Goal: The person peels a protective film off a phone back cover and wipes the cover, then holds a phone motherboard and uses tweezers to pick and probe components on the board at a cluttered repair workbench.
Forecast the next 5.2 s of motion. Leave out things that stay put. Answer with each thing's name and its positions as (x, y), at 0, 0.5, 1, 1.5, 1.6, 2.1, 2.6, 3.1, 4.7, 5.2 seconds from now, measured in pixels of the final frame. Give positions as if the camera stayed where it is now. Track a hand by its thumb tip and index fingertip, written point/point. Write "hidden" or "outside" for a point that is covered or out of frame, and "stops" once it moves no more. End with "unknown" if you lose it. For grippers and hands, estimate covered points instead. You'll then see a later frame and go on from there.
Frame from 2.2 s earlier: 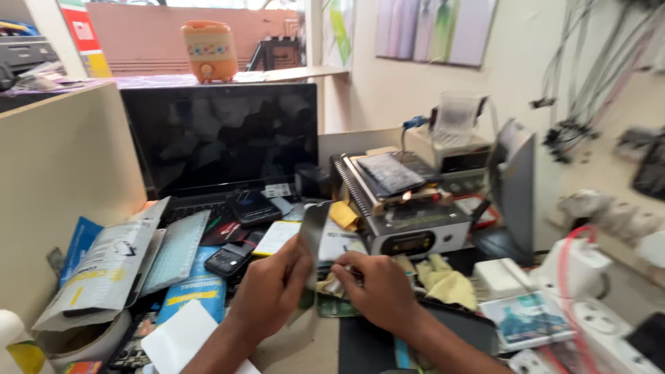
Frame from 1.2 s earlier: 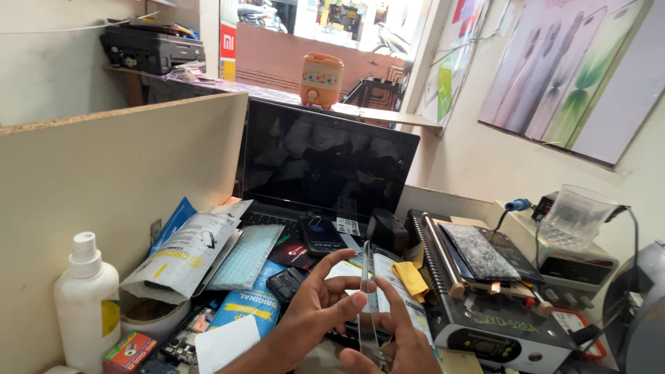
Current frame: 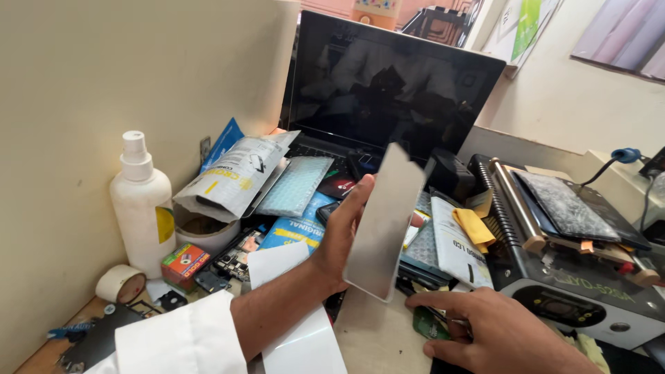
grey phone-shaped cover sheet: (384, 223) (387, 278) (388, 283) (387, 283) (388, 284) (386, 256) (381, 263) (382, 275) hidden hidden
green phone motherboard: (430, 323) (430, 323) (452, 333) (495, 354) (499, 350) (431, 223) (415, 221) (416, 226) (411, 226) hidden
left hand: (368, 175)/(411, 192) (373, 175)/(418, 197) (377, 177)/(424, 208) (381, 178)/(421, 206) (381, 179)/(422, 209) (396, 205)/(424, 205) (392, 216)/(413, 226) (398, 216)/(413, 228) (400, 227)/(408, 230) unknown
right hand: (430, 349)/(419, 311) (437, 354)/(432, 322) (432, 357)/(436, 323) (460, 313)/(481, 322) (470, 304)/(487, 315) (462, 259)/(460, 237) (426, 261)/(428, 248) (429, 257)/(425, 247) unknown

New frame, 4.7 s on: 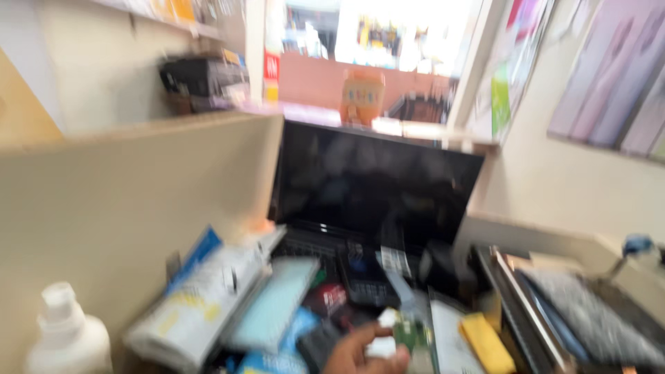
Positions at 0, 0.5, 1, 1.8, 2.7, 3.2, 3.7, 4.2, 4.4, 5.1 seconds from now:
green phone motherboard: (416, 343) hidden hidden (430, 368) (415, 365) (410, 363) (402, 358) (399, 350) (396, 342) (396, 348)

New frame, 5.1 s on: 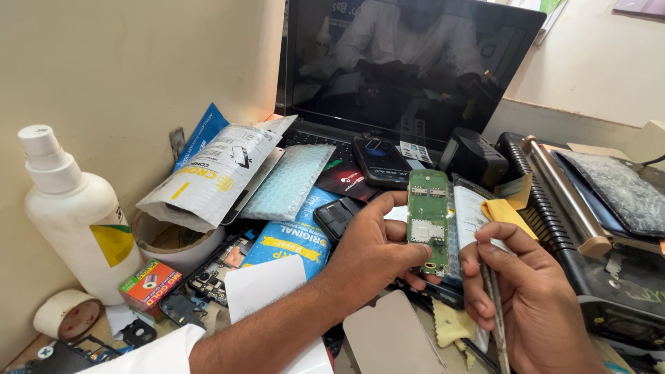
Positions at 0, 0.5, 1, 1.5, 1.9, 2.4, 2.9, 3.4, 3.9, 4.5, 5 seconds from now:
metal tweezers: (494, 306) (498, 310) (498, 319) (499, 321) stops
right hand: (489, 245)/(480, 234) (484, 247)/(469, 227) (477, 247)/(457, 243) (477, 249)/(456, 246) (477, 250)/(456, 246) (477, 251)/(456, 246) (477, 251)/(454, 247) (476, 251)/(452, 247) stops

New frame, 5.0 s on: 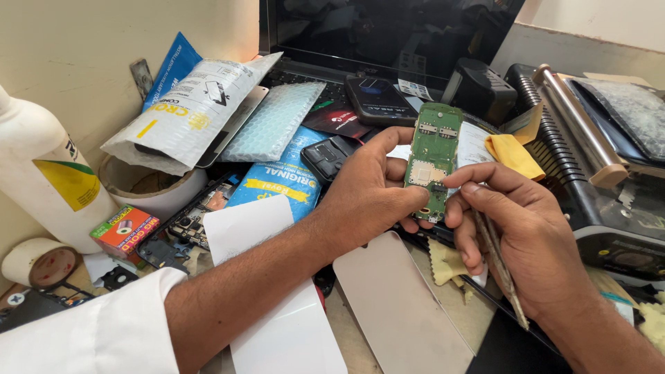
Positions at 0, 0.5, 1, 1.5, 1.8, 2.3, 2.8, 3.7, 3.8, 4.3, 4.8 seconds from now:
green phone motherboard: (431, 162) (431, 163) (422, 148) (412, 141) (414, 143) stops
metal tweezers: (497, 258) (497, 260) (489, 220) (480, 233) (477, 214) (486, 205) (500, 205) (517, 219) (516, 218) stops
left hand: (422, 196)/(425, 140) (423, 195)/(425, 141) (413, 184)/(417, 129) (406, 178)/(407, 125) stops
right hand: (473, 187)/(449, 184) (472, 187)/(447, 186) (517, 181)/(500, 152) (509, 206)/(474, 188) (493, 217)/(459, 204) (495, 212)/(496, 140) (526, 189)/(492, 173) (536, 187)/(495, 188) (535, 186)/(493, 187) (532, 186)/(491, 187) (529, 189)/(487, 189)

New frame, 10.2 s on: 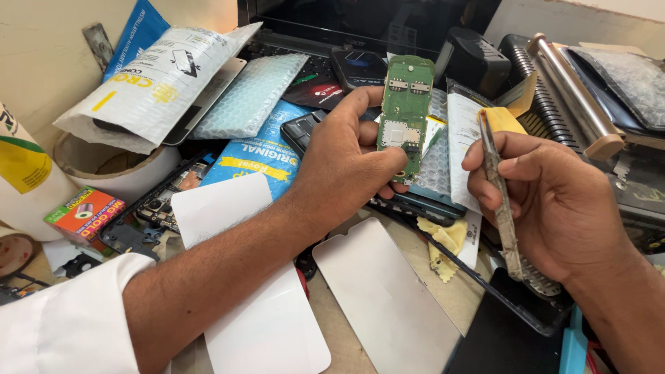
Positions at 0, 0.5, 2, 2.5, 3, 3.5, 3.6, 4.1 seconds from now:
green phone motherboard: (404, 119) (404, 119) (405, 122) (412, 123) (408, 115) (426, 113) (426, 115) (420, 138)
metal tweezers: (501, 195) (501, 195) (492, 203) (465, 210) (468, 224) (504, 171) (504, 201) (502, 194)
left hand: (395, 156)/(394, 99) (395, 156)/(393, 100) (401, 160)/(402, 101) (411, 168)/(410, 99) (411, 162)/(407, 84) (415, 164)/(419, 93) (416, 173)/(418, 103) (420, 172)/(437, 112)
right hand: (518, 161)/(473, 165) (518, 163)/(473, 167) (503, 163)/(466, 172) (463, 187)/(450, 182) (452, 192)/(445, 193) (457, 169)/(453, 171) (458, 169)/(453, 168) (467, 170)/(458, 173)

